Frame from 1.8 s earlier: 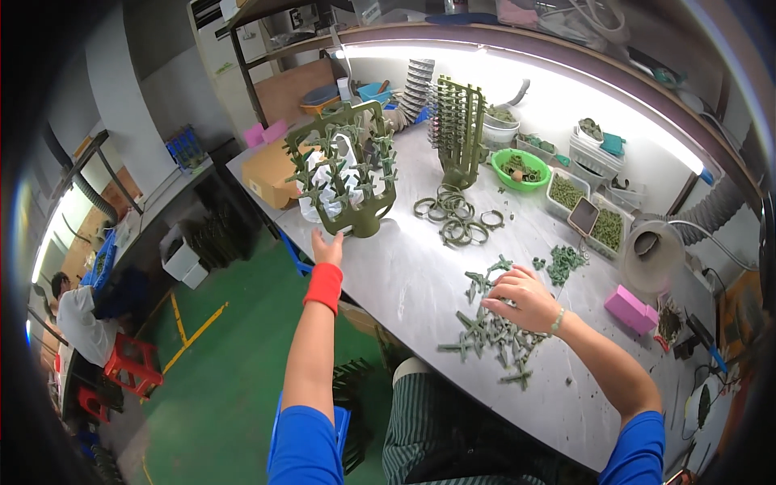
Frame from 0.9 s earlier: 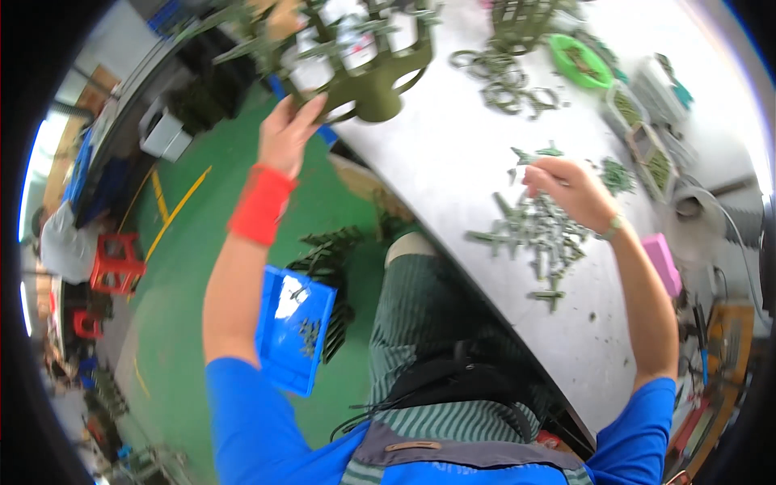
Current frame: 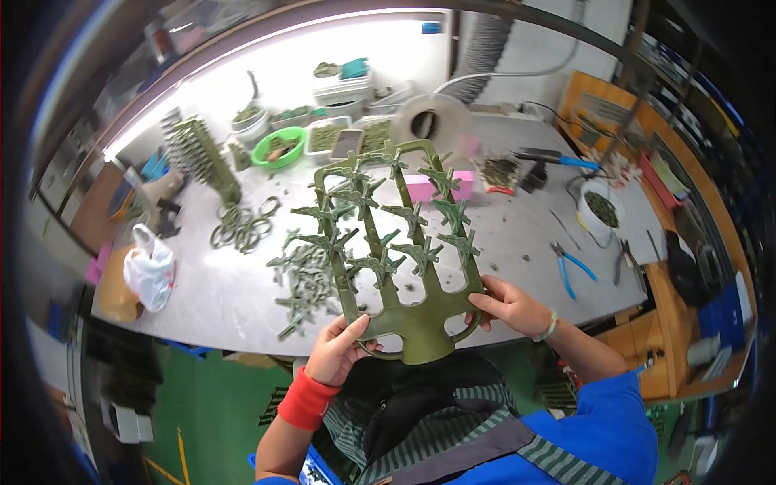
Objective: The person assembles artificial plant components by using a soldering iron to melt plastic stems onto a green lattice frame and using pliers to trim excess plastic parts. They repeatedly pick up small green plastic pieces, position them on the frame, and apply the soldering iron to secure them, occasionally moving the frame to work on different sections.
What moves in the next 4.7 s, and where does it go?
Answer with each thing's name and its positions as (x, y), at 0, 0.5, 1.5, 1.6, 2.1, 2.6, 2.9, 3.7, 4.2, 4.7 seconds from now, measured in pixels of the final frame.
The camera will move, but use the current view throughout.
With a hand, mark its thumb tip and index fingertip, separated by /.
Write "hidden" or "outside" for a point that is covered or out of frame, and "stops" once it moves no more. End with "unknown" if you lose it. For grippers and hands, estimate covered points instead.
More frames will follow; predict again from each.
green plastic lattice frame: (394, 249) (445, 252) (441, 251) (441, 251) (433, 252) (432, 251) (432, 253) (431, 253) (448, 239) (448, 239)
blue-handled cutting pliers: (567, 263) (567, 263) (567, 263) (562, 251) (560, 243) (512, 199) (507, 197) (549, 229) (561, 230) (568, 244)
small green plastic branch piece: (441, 182) (487, 203) (482, 204) (482, 204) (480, 205) (476, 205) (476, 207) (476, 207) (485, 200) (485, 200)
left hand: (361, 320)/(374, 317) (410, 291)/(417, 297) (403, 289)/(411, 296) (403, 290)/(412, 297) (389, 283)/(398, 289) (386, 285)/(396, 290) (387, 286)/(397, 291) (377, 295)/(378, 292) (425, 262)/(429, 255) (527, 249)/(530, 237)
right hand: (472, 298)/(466, 301) (502, 291)/(496, 299) (559, 301)/(580, 266) (554, 292)/(580, 259) (567, 267)/(569, 248) (522, 225)/(515, 193) (520, 223)/(506, 187) (559, 250)/(552, 228) (576, 252)/(570, 223) (573, 279)/(570, 242)

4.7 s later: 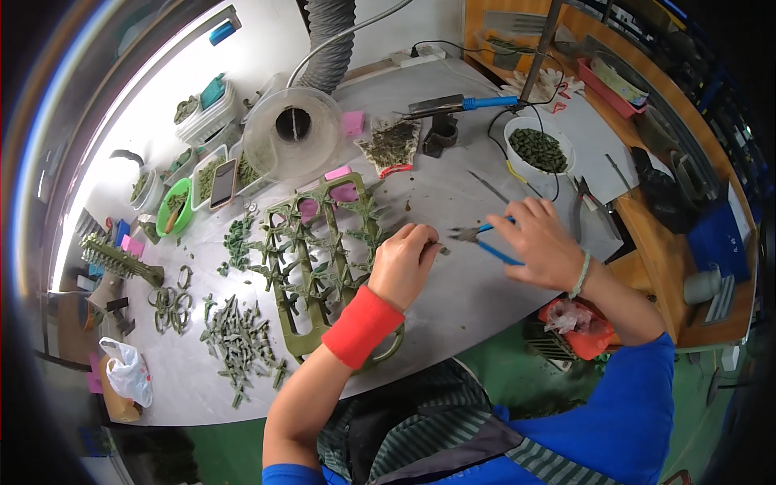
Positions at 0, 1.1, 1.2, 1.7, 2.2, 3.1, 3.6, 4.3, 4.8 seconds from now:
blue-handled cutting pliers: (483, 240) (406, 219) (405, 219) (408, 206) (400, 208) (366, 215) (421, 212) (471, 282) (463, 313)
small green plastic branch piece: hidden hidden hidden hidden hidden hidden hidden (314, 288) (331, 273)
small green plastic branch piece: hidden hidden hidden hidden hidden hidden hidden (337, 284) (349, 268)
left hand: (436, 249)/(435, 232) (349, 221)/(358, 203) (351, 221)/(358, 203) (339, 215)/(342, 199) (245, 324)/(243, 311) (331, 228)/(332, 222) (236, 294)/(234, 292) (320, 364)/(326, 344) (353, 353)/(352, 332)
right hand: (511, 266)/(495, 221) (435, 233)/(404, 197) (434, 233)/(405, 200) (439, 223)/(411, 194) (433, 225)/(405, 193) (395, 217)/(368, 205) (452, 227)/(424, 197) (494, 320)/(472, 277) (484, 357)/(463, 302)

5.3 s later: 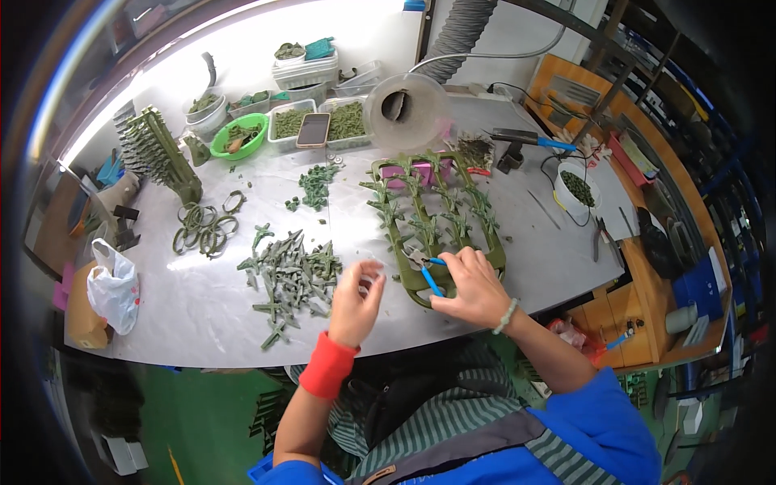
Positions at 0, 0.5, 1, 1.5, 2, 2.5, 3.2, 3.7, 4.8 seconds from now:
blue-handled cutting pliers: (427, 268) (418, 262) (418, 261) (440, 281) (448, 259) (446, 255) (450, 255) (429, 233) (422, 267)
small green plastic branch piece: (424, 227) (424, 227) (424, 227) (424, 227) (424, 227) (427, 228) (383, 223) (336, 269) hidden
left hand: (382, 280)/(378, 269) (396, 239)/(396, 235) (398, 242)/(397, 238) (362, 257)/(361, 252) (402, 234)/(408, 223) (416, 232)/(423, 219) (379, 229)/(379, 222) (337, 281)/(342, 266) (377, 256)/(378, 234)
right hand: (437, 300)/(446, 259) (420, 290)/(438, 258) (424, 286)/(436, 266) (451, 309)/(462, 277) (447, 287)/(468, 261) (445, 279)/(463, 263) (450, 284)/(467, 253) (421, 252)/(445, 251) (423, 287)/(442, 275)

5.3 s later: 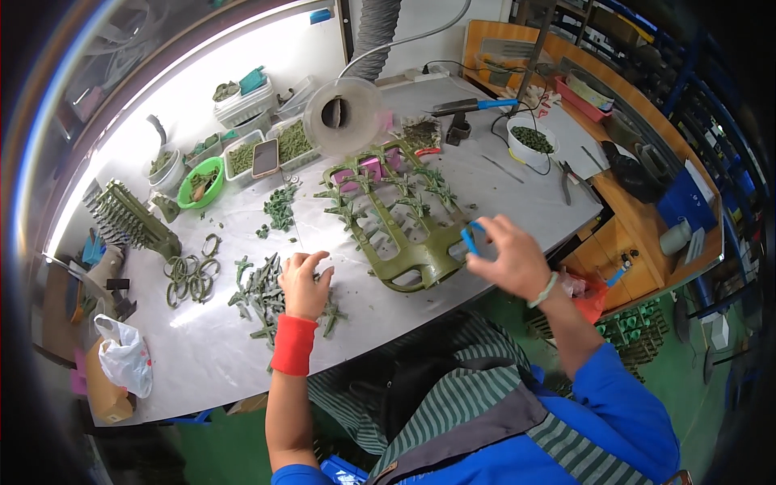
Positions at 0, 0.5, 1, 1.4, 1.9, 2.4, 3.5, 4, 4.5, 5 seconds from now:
blue-handled cutting pliers: (469, 236) (444, 232) (436, 230) (438, 229) (431, 223) (414, 217) (411, 210) (503, 221) (528, 176) (518, 173)
small green plastic branch piece: (415, 206) (415, 206) (415, 206) (414, 205) (327, 236) (315, 278) hidden hidden hidden hidden
left hand: (329, 270)/(326, 259) (385, 216)/(387, 203) (401, 210)/(404, 199) (400, 208)/(401, 199) (323, 246)/(319, 241) (317, 286)/(316, 273) (389, 180)/(391, 182) (327, 268)/(329, 258) (406, 309)/(406, 294) (409, 297)/(413, 290)
right hand: (472, 259)/(482, 224) (447, 251)/(462, 231) (436, 247)/(454, 238) (438, 247)/(457, 239) (427, 244)/(449, 227) (407, 228)/(432, 230) (403, 227)/(422, 225) (505, 211)/(488, 220) (552, 156)/(505, 169) (525, 172)/(502, 168)

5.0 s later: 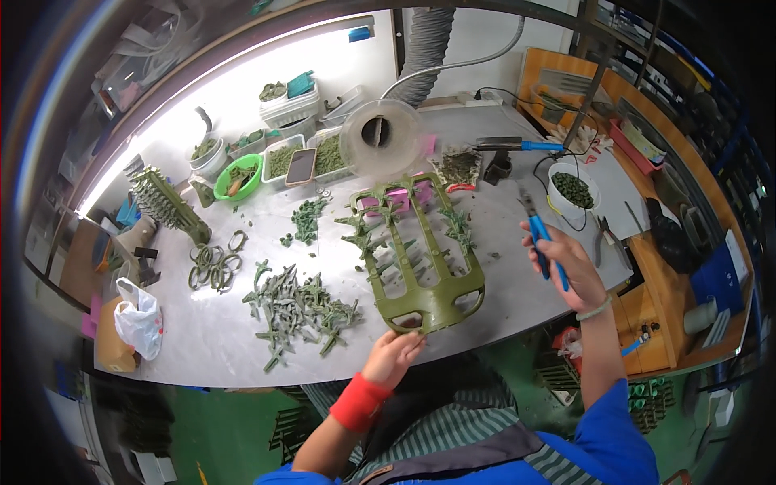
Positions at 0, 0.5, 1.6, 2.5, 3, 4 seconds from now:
blue-handled cutting pliers: (541, 236) (456, 187) (437, 194) (438, 193) (438, 191) (410, 199)
left hand: (410, 335)/(416, 327) (379, 303)/(381, 296) (394, 202)/(398, 190) (393, 204)/(400, 192) (392, 198)/(398, 191) (358, 210)/(362, 194)
right hand: (546, 239)/(527, 226) (472, 202)/(458, 177) (456, 200)/(436, 190) (465, 203)/(443, 184) (459, 200)/(436, 185) (433, 207)/(402, 189)

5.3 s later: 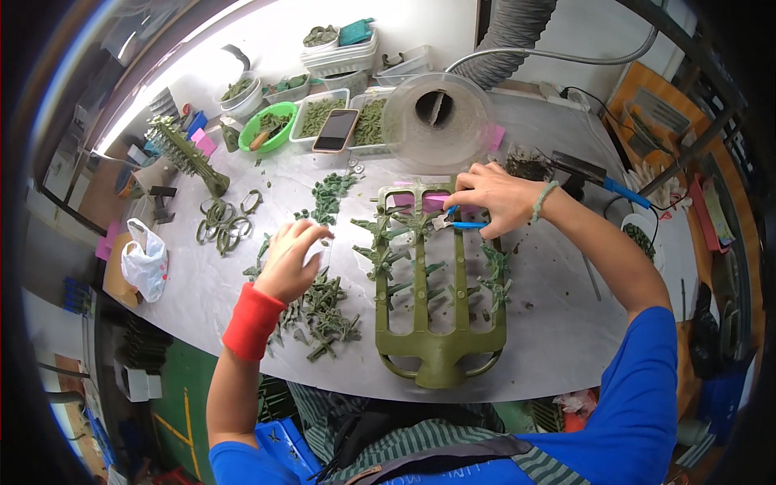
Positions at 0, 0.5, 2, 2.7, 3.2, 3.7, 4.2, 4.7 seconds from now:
blue-handled cutting pliers: (457, 219) (454, 223) (412, 198) (568, 298) (558, 324) stops
blue-handled soldering iron: (609, 184) (609, 184) (609, 184) (609, 184) (609, 184) (623, 169) (636, 189) (591, 184)
small green plastic branch piece: hidden hidden (382, 200) (323, 241) (334, 224) (328, 249) (313, 210) (374, 199)
left hand: (320, 259)/(328, 241) (401, 231)/(410, 219) (382, 203)/(377, 196) (324, 242)/(321, 238) (337, 233)/(334, 220) (324, 255)/(332, 246) (313, 217)/(316, 204) (366, 202)/(372, 194)
right hand: (489, 233)/(453, 210) (481, 232)/(448, 216) (432, 208)/(410, 192) (572, 324)/(576, 292) (640, 191)/(631, 204) (656, 175)/(646, 173) (669, 199)/(659, 196) (637, 193)/(625, 189)

